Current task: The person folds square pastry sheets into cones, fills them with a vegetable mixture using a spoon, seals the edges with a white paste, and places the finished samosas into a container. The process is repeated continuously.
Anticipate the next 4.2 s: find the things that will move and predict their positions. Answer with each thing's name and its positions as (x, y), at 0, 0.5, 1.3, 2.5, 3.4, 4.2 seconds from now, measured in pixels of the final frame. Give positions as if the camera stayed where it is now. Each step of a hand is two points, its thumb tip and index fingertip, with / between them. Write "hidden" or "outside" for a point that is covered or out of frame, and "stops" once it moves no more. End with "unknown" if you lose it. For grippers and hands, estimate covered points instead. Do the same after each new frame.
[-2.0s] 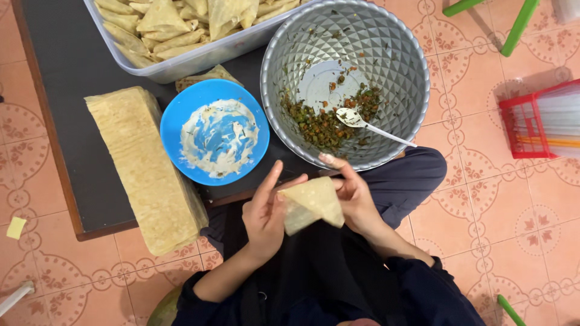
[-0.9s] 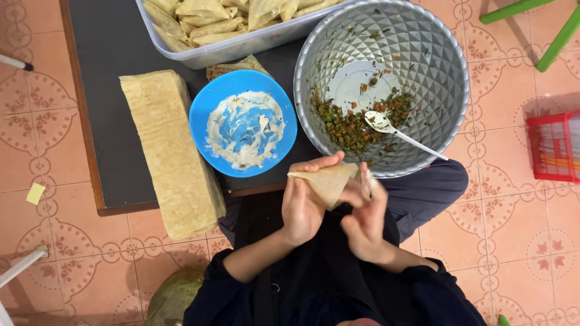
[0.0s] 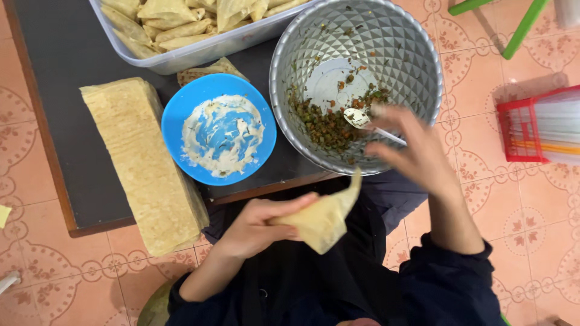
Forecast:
folded samosa pastry: (322, 220) (268, 159) (284, 155) (310, 150) (313, 151) (322, 168)
white plastic spoon with filling residue: (373, 128) (378, 107) (349, 135) (395, 113) (364, 145) (355, 109)
left hand: (295, 232)/(308, 198) (253, 187)/(237, 148) (269, 176)/(258, 141) (306, 179)/(288, 138) (308, 175)/(291, 140) (318, 194)/(309, 161)
right hand: (369, 159)/(373, 115) (402, 105)/(387, 91) (355, 137)/(347, 119) (415, 128)/(430, 111) (391, 152)/(413, 140) (353, 236)/(364, 163)

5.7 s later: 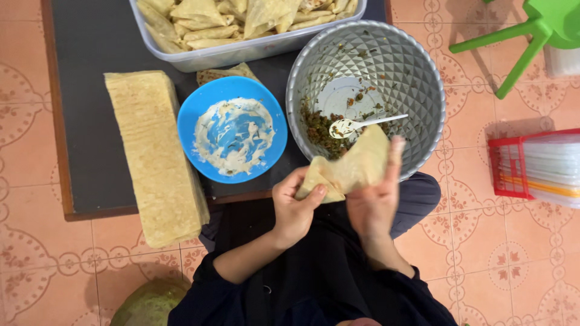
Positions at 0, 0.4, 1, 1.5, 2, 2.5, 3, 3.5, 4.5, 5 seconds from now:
folded samosa pastry: (340, 172) (315, 207) (304, 217) (286, 204) (178, 192) (187, 193) (221, 192) (242, 193) (276, 215) (300, 231)
blue bowl of white paste: (232, 129) (232, 129) (232, 129) (232, 129) (232, 129) (233, 130) (241, 139) stops
left hand: (324, 185)/(324, 169) (302, 177)/(322, 155) (308, 201)/(293, 148) (267, 202)/(286, 199) (170, 204)/(175, 188) (182, 204)/(189, 198) (219, 205)/(227, 200) (235, 207)/(241, 201) (258, 217)/(267, 203) (278, 248)/(298, 234)
right hand: (352, 194)/(393, 153) (318, 225)/(323, 199) (315, 201)/(339, 135) (292, 205)/(295, 197) (259, 194)/(225, 153) (246, 197)/(230, 166) (258, 177)/(243, 180) (284, 184)/(278, 181) (294, 157)/(293, 146) (298, 212)/(298, 170)

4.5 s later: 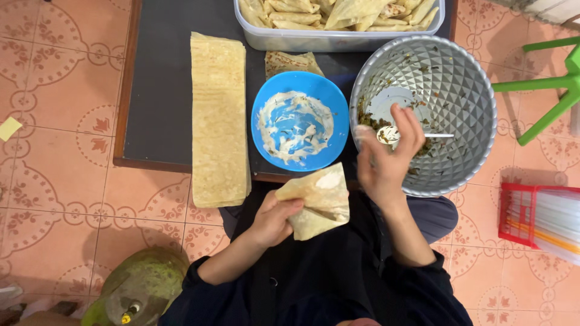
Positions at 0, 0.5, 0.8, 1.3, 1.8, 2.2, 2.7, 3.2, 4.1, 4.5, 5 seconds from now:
folded samosa pastry: (317, 202) (348, 220) (340, 191) (328, 194) (329, 189) (336, 175) (336, 186) (335, 189) (343, 222) (345, 217) (346, 215)
left hand: (299, 200)/(310, 189) (331, 230)/(351, 221) (318, 196)/(339, 186) (316, 173)/(319, 191) (318, 165)/(315, 189) (331, 169)/(332, 159) (340, 196)/(342, 165) (335, 199)/(343, 171) (345, 222)/(358, 166) (349, 220)/(358, 163) (351, 222)/(356, 159)
right hand: (357, 148)/(365, 136) (347, 201)/(350, 163) (352, 205)/(385, 167) (338, 202)/(361, 172) (338, 189)/(360, 160) (353, 179)/(382, 151) (368, 170)/(360, 166) (376, 191)/(367, 193) (354, 211)/(359, 184) (353, 208)/(364, 183) (354, 204)/(374, 179)

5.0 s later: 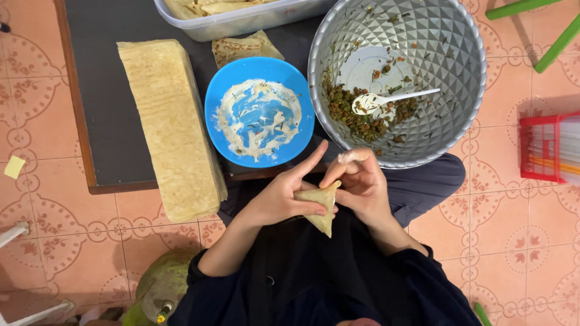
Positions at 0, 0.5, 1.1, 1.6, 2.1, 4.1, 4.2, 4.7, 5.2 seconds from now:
folded samosa pastry: (320, 206) (310, 176) (307, 179) (306, 180) (286, 169) hidden hidden hidden hidden
thin pastry sheet: (168, 129) (168, 129) (168, 129) (168, 129) (168, 129) (168, 129) (168, 129) (286, 179) (334, 159)
left hand: (326, 213)/(324, 142) (319, 185)/(315, 146) (300, 167)/(301, 161) (302, 166)/(300, 168) (292, 183)/(289, 166) (185, 201)/(167, 179) (190, 199)/(165, 179) (257, 200)/(261, 178) (302, 173)/(305, 156)
right hand: (329, 192)/(344, 162) (329, 185)/(343, 144) (322, 188)/(336, 156) (318, 180)/(328, 146) (300, 161)/(301, 121) unknown

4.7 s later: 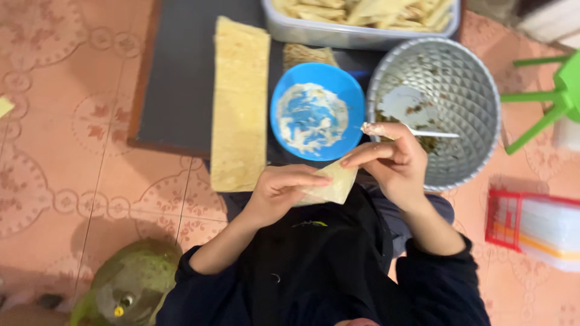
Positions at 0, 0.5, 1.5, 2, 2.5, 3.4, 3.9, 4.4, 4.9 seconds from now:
thin pastry sheet: (330, 183) (369, 176) (373, 181) (375, 169) (267, 117) (225, 100) (224, 108) (213, 118) (213, 118)
left hand: (309, 191)/(321, 170) (352, 178)/(360, 163) (390, 166)/(411, 168) (377, 149)/(400, 151) (236, 116)/(254, 96) (197, 76)/(211, 63) (196, 87)/(194, 69) (525, 2)/outside outside
right hand: (357, 159)/(368, 127) (376, 185)/(397, 130) (409, 180)/(445, 159) (447, 184)/(482, 170) (576, 155)/outside outside outside outside outside

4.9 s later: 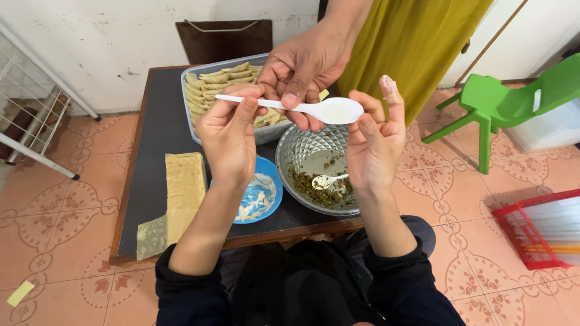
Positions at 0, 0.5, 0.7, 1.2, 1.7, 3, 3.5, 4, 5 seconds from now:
clean white plastic spoon: (295, 106) (298, 147) (294, 191) outside outside (400, 93) hidden hidden hidden
left hand: (250, 99)/(254, 91) (253, 142)/(258, 138) (252, 189)/(252, 186) outside outside (393, 75)/(394, 79) (359, 51)/(361, 54) (362, 27)/(363, 33) (213, 214)/(191, 195)
right hand: (362, 114)/(386, 78) (364, 154)/(387, 115) (359, 197)/(380, 155) outside/(403, 283) outside (429, 244)/(438, 236) (423, 240)/(429, 234) (424, 241)/(431, 232) (373, 268)/(394, 254)

